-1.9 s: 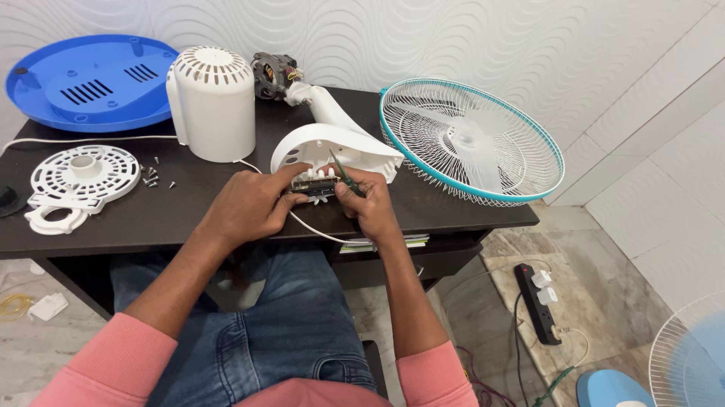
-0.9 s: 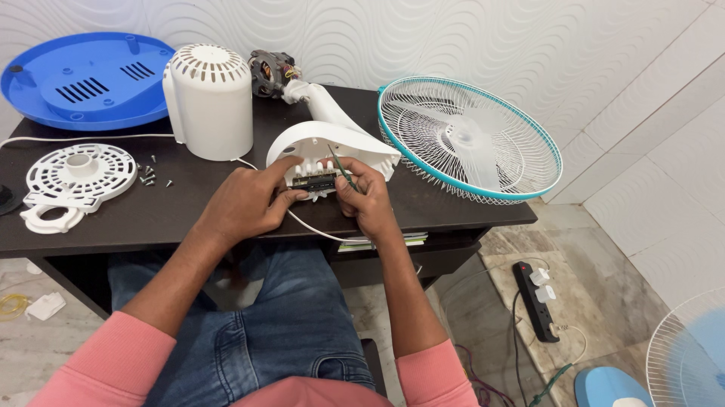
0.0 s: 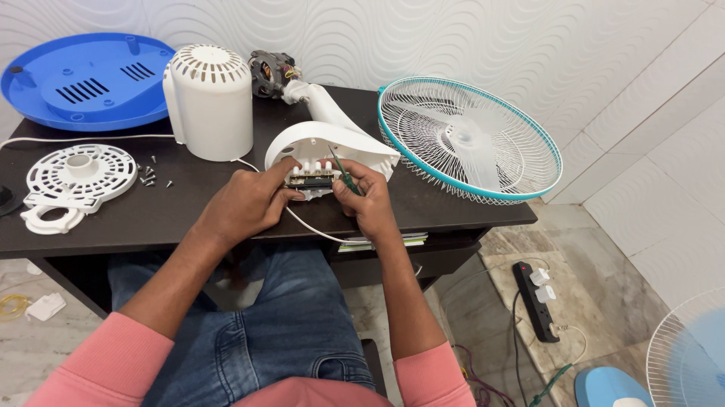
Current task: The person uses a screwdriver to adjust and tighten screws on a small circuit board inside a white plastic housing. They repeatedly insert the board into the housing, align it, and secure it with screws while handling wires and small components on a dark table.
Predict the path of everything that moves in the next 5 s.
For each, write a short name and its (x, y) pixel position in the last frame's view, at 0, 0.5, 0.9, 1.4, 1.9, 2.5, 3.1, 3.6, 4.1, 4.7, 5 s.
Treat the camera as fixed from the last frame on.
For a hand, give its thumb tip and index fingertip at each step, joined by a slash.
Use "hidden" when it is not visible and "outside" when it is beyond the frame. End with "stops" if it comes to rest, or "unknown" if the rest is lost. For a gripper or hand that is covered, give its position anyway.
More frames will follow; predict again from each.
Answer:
left hand: (294, 193)/(296, 163) (300, 198)/(306, 154) (302, 203)/(310, 163) (299, 202)/(305, 164) (299, 203)/(302, 170) (299, 200)/(302, 167) (299, 201)/(303, 168) (301, 205)/(302, 174) (293, 201)/(299, 173) (304, 209)/(299, 175) (296, 199)/(291, 178)

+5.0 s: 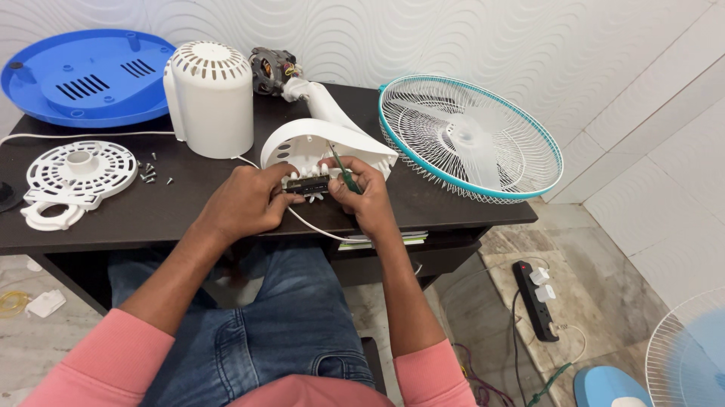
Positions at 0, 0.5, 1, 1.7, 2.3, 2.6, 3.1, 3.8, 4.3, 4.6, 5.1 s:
left hand: (297, 197)/(293, 176) (302, 200)/(299, 169) (301, 201)/(297, 171) (305, 203)/(303, 169) (300, 201)/(298, 176) (303, 203)/(298, 171) (295, 199)/(300, 166) (293, 194)/(297, 157) (297, 198)/(300, 163) (290, 194)/(295, 163) (294, 195)/(297, 157)

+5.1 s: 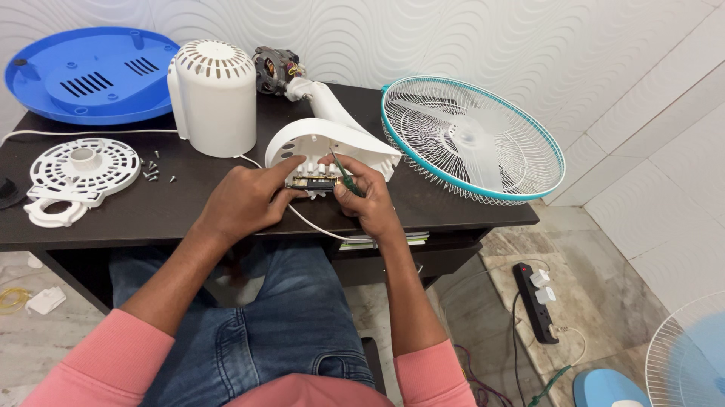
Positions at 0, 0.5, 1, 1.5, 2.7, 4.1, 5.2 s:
green-handled screwdriver: (346, 179) (345, 176) (344, 177) (345, 178) (358, 178) (372, 181) (369, 178)
left hand: (297, 194)/(301, 156) (298, 192)/(300, 157) (296, 191)/(298, 157) (301, 185)/(300, 151) (275, 153)/(264, 121) (321, 209)/(299, 173) (317, 206)/(297, 155)
right hand: (330, 186)/(324, 160) (331, 186)/(323, 166) (329, 186)/(323, 155) (331, 196)/(327, 155) (341, 182)/(344, 166) (360, 178)/(365, 179) (362, 176)/(363, 175)

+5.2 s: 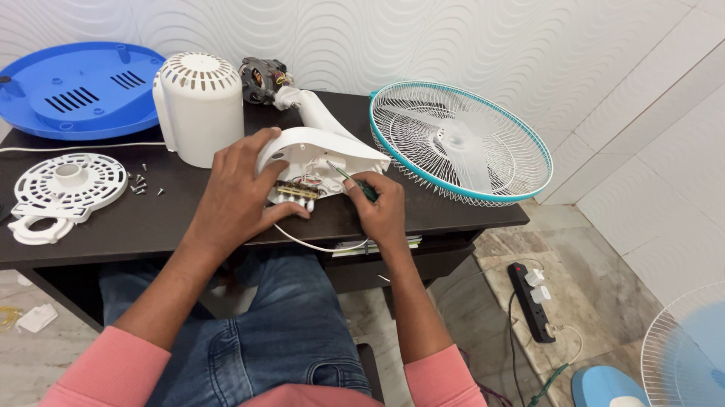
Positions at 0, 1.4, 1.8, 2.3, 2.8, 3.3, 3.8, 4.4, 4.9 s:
green-handled screwdriver: (357, 183) hidden (340, 100) (356, 85) (349, 96) (393, 109) (363, 128) (226, 91) (262, 72)
push-button switch circuit board: (296, 192) (298, 211) stops
white vented motor cover: (199, 110) (199, 110) (199, 110) (199, 110) (199, 110) (199, 110) (199, 110) (205, 135) (217, 127)
left hand: (305, 214)/(283, 164) (281, 191)/(271, 155) (281, 191)/(269, 161) (273, 184)/(266, 158) (271, 177)/(263, 164) (265, 163)/(254, 138) (201, 129)/(169, 91) (237, 132)/(166, 69) (242, 142)/(181, 68)
right hand: (349, 181)/(350, 180) (310, 133)/(329, 131) (319, 133)/(342, 113) (324, 117)/(352, 103) (325, 128)/(348, 116) (392, 116)/(392, 127) (344, 128)/(350, 124) (187, 99)/(224, 79) (239, 84)/(269, 96)

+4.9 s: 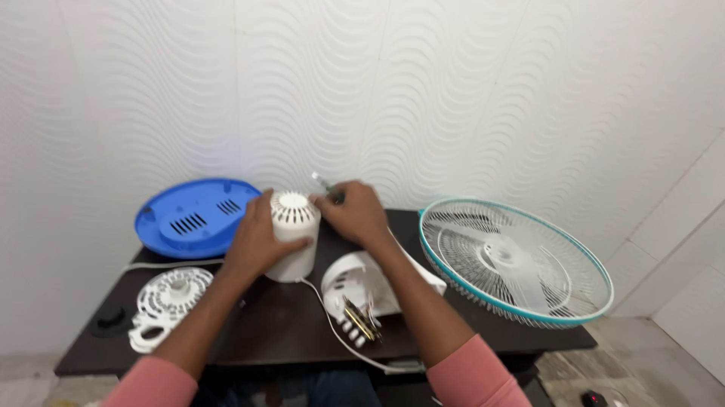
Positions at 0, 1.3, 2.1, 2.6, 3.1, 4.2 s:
green-handled screwdriver: (328, 189) hidden (457, 192) (438, 215) (449, 208) hidden
white vented motor cover: (292, 235) (301, 211) stops
teal-rimmed fan grille with blades: (513, 260) (512, 249) (509, 239) (503, 244) (493, 241) (485, 244)
left hand: (308, 243)/(268, 188) (313, 214)/(264, 170) (319, 227)/(305, 189) (347, 252)/(342, 225) (350, 281)/(337, 226) (182, 290)/(178, 278)
right hand: (311, 200)/(332, 206) (442, 258)/(444, 254) (451, 219)/(462, 212) (435, 237)/(447, 228) (434, 219)/(446, 223) (274, 302)/(279, 293)

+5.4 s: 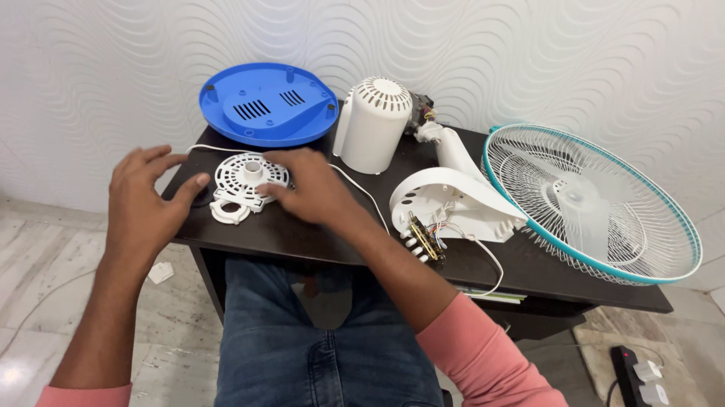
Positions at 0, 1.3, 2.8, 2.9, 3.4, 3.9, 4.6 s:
small metal screw: (316, 201) (316, 201) (316, 201) (316, 201) (315, 204) (315, 202) (374, 199)
left hand: (203, 178)/(185, 158) (285, 185)/(276, 167) (290, 205)/(293, 193) (292, 204)/(293, 190) (290, 197)/(290, 190) (298, 210)/(307, 193) (347, 193)/(349, 186)
right hand: (262, 190)/(267, 160) (304, 168)/(298, 162) (314, 185)/(317, 180) (314, 189)/(316, 182) (322, 203)/(317, 197) (310, 206)/(318, 199) (360, 205)/(367, 190)

